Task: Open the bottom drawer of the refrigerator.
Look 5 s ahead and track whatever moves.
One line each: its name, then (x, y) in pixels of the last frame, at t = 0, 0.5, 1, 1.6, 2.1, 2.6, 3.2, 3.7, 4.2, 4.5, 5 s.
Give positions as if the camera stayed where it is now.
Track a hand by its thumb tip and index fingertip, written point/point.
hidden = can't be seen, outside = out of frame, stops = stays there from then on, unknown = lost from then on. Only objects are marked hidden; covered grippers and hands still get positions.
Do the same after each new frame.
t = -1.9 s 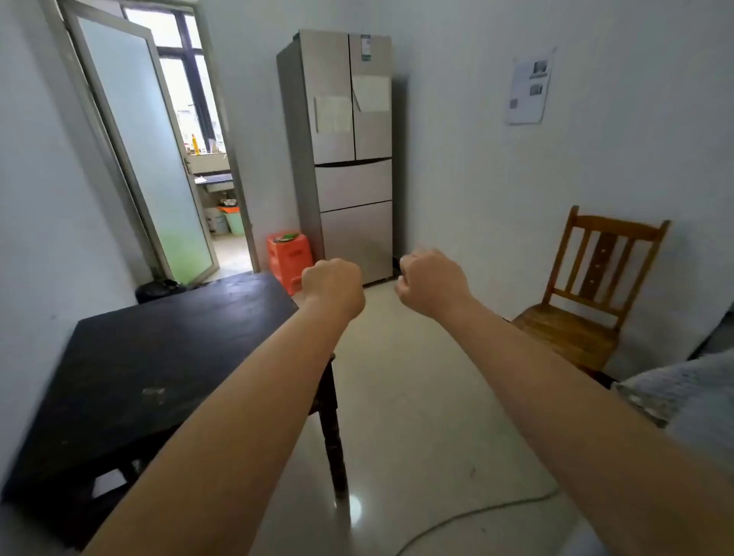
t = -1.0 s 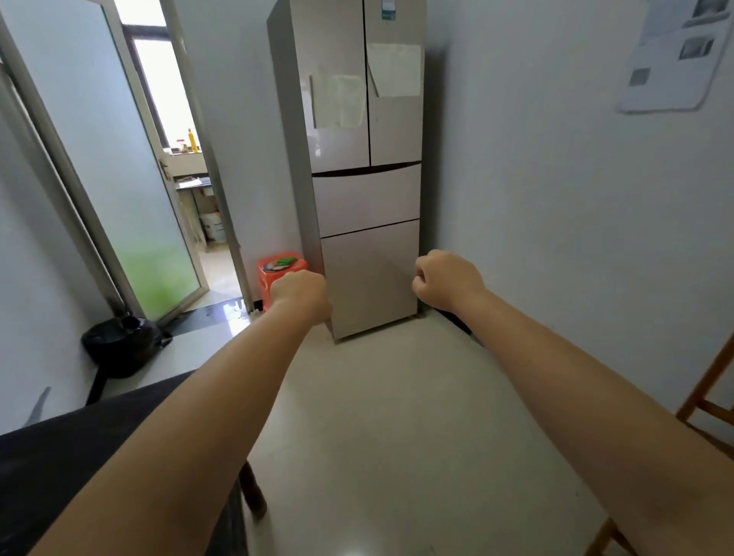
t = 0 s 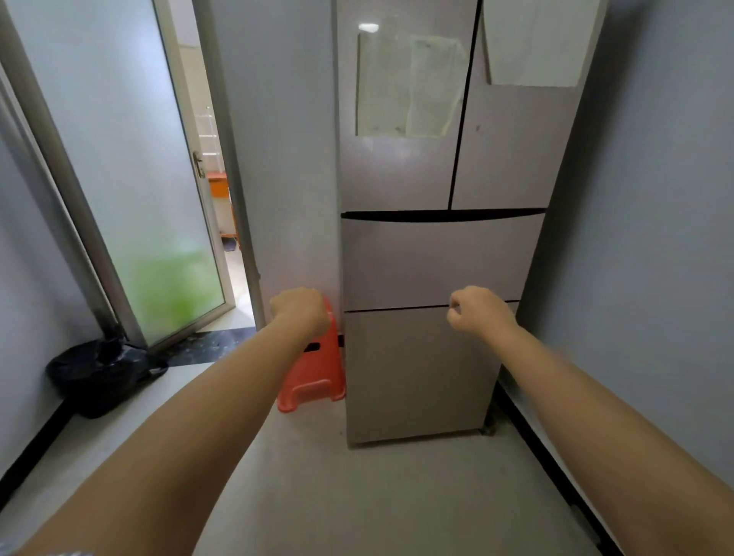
refrigerator compartment door: (438, 260) (438, 260) (420, 261) (423, 271) (464, 301) (561, 331) (604, 323) (612, 321) (559, 279) stops
clear plastic refrigerator drawer: hidden hidden hidden hidden (417, 265) (417, 265) (417, 265) (417, 265) (417, 265) (417, 265) (433, 268)
left hand: (318, 311)/(310, 311) (343, 240)/(336, 239) (350, 229)/(341, 224) (354, 241)/(345, 235) (388, 261)/(387, 261) (561, 256)/(569, 243) (679, 269)/(697, 252) (662, 254)/(669, 244) (459, 247)/(456, 249) (401, 250)/(398, 252) (388, 252)/(393, 246)
right hand: (453, 305)/(454, 306) (403, 229)/(401, 218) (383, 210)/(368, 203) (386, 221)/(376, 217) (434, 249)/(424, 243) (617, 290)/(611, 290) outside outside (522, 234)/(517, 238) (448, 244)/(445, 249) (421, 249)/(416, 245)

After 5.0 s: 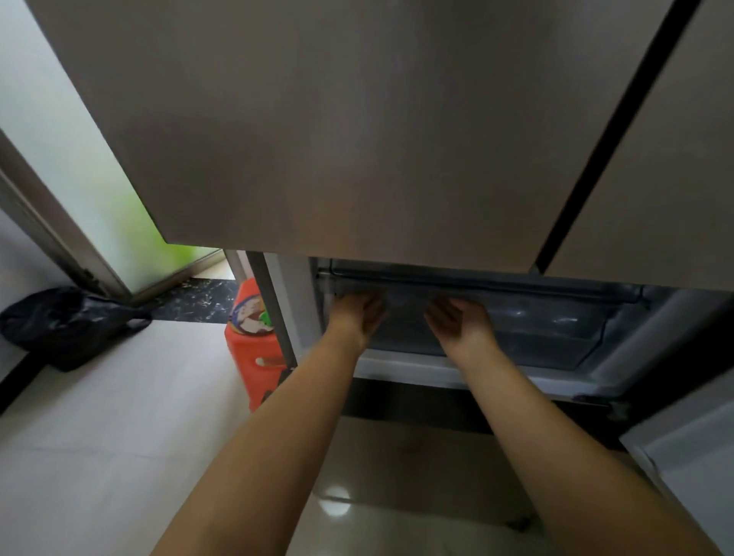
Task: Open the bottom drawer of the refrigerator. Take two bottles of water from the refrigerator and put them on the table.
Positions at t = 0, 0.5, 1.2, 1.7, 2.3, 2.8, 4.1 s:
clear plastic refrigerator drawer: (476, 321) (481, 332) (495, 435) (498, 442) stops
water bottle with red label: hidden hidden (294, 455) (294, 455) (294, 455) (334, 415) outside
water bottle with red label: hidden hidden (371, 427) (371, 427) (371, 427) (390, 413) (356, 533)
left hand: (365, 300)/(377, 288) (362, 317)/(376, 302) (269, 496)/(326, 485) (313, 533)/outside (329, 374)/(332, 364) (352, 326)/(350, 307) (292, 430)/(285, 389)
right hand: (445, 305)/(435, 295) (472, 317)/(446, 306) (463, 553)/(442, 515) outside (419, 372)/(410, 395) (385, 325)/(391, 333) (330, 431)/(356, 416)

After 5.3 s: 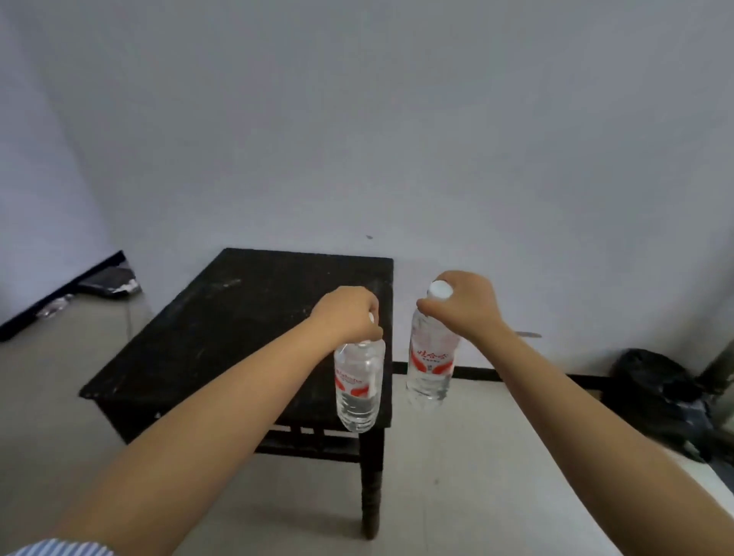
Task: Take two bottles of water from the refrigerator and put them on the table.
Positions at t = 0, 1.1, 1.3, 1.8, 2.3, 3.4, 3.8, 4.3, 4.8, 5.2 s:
water bottle with red label: (359, 376) (251, 262) (285, 249) (337, 231) (355, 235) (362, 233) (362, 235) (362, 235) hidden hidden
water bottle with red label: (432, 347) (306, 268) (333, 252) (368, 236) (379, 238) (379, 235) (378, 236) (378, 236) hidden hidden
left hand: (382, 328)/(378, 324) (257, 240)/(259, 233) (291, 228)/(291, 221) (339, 213)/(339, 209) (358, 219)/(358, 216) (363, 214)/(360, 208) (342, 192)/(346, 194) (371, 235)/(378, 239) (636, 538)/(660, 549) unknown
right hand: (417, 294)/(429, 294) (293, 234)/(303, 231) (323, 221)/(330, 217) (364, 213)/(367, 211) (375, 218)/(378, 215) (376, 213)/(387, 208) (374, 198)/(379, 200) (404, 226)/(416, 225) outside unknown

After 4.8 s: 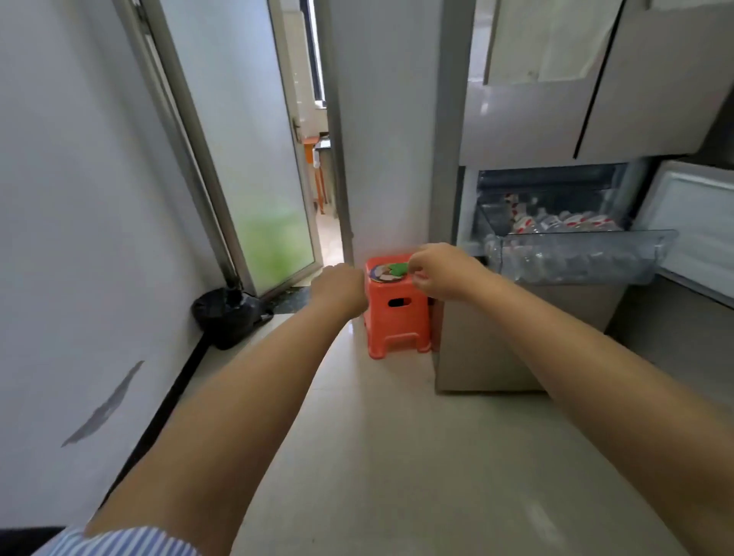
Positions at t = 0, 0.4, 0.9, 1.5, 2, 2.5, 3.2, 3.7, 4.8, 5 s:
water bottle with red label: hidden (534, 230) (534, 230) (534, 230) (532, 241) (531, 224) (547, 208) (558, 180) outside outside
water bottle with red label: hidden (558, 227) (558, 227) (558, 227) (556, 241) (568, 221) (588, 202) (605, 169) outside outside
left hand: (346, 291)/(347, 291) (500, 242)/(493, 248) (521, 220)/(514, 226) (531, 216)/(520, 230) (528, 221)/(525, 225) (511, 208)/(515, 209) (545, 195)/(534, 194) (548, 164)/(533, 160) outside outside
right hand: (412, 272)/(410, 277) (591, 240)/(586, 248) (591, 212)/(583, 213) (548, 209)/(552, 220) (536, 219)/(538, 223) (550, 200)/(553, 203) (575, 194)/(571, 190) (584, 160)/(580, 157) outside/(20, 544) outside

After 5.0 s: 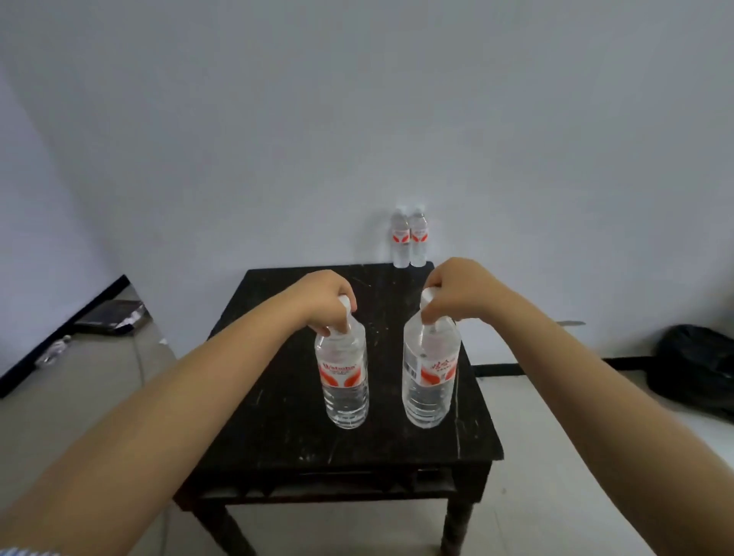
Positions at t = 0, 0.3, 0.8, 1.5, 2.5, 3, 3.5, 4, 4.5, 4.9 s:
water bottle with red label: (342, 367) (323, 289) (322, 246) (354, 236) (365, 236) stops
water bottle with red label: (430, 363) (395, 288) (371, 246) (376, 237) (382, 237) stops
left hand: (347, 326)/(356, 311) (323, 257)/(329, 248) (323, 221)/(327, 215) (354, 220)/(356, 214) (367, 217)/(368, 209) (355, 193)/(357, 193) (362, 218)/(369, 215) (645, 420)/(649, 411) unknown
right hand: (413, 316)/(417, 300) (380, 257)/(383, 248) (362, 221)/(369, 219) (371, 215)/(378, 211) (378, 218)/(382, 208) (385, 190)/(385, 192) (393, 212)/(399, 208) outside unknown

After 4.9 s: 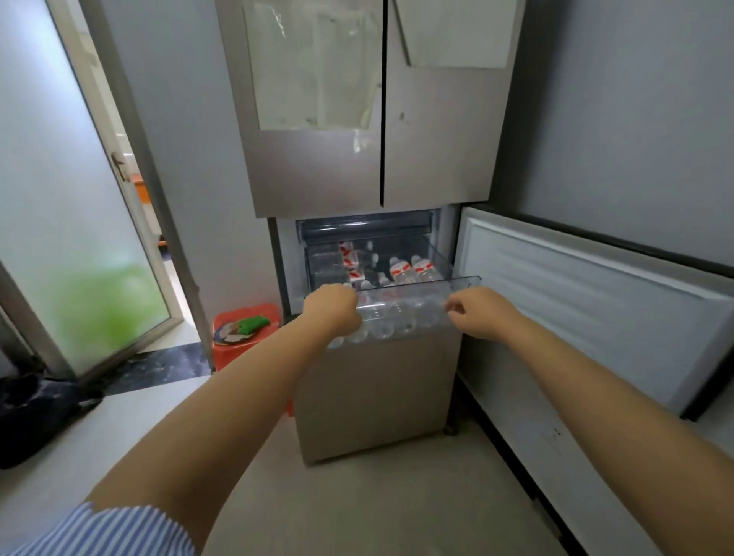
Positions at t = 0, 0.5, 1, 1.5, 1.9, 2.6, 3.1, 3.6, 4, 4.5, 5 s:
water bottle with red label: (404, 275) (404, 275) (404, 275) (407, 284) (389, 279) (364, 254) (188, 323) hidden hidden hidden hidden
water bottle with red label: (427, 273) (427, 273) (427, 273) (430, 281) (413, 267) (402, 247) (253, 271) outside hidden hidden hidden
left hand: (348, 311)/(343, 315) (387, 275)/(383, 278) (407, 265)/(389, 270) (403, 261)/(396, 269) (376, 255)/(367, 265) (350, 236)/(339, 239) (152, 266)/(131, 274) unknown
right hand: (451, 310)/(442, 309) (445, 264)/(444, 268) (421, 256)/(422, 261) (408, 260)/(414, 257) (387, 252)/(392, 251) (385, 242)/(389, 240) (213, 243)/(217, 240) outside unknown

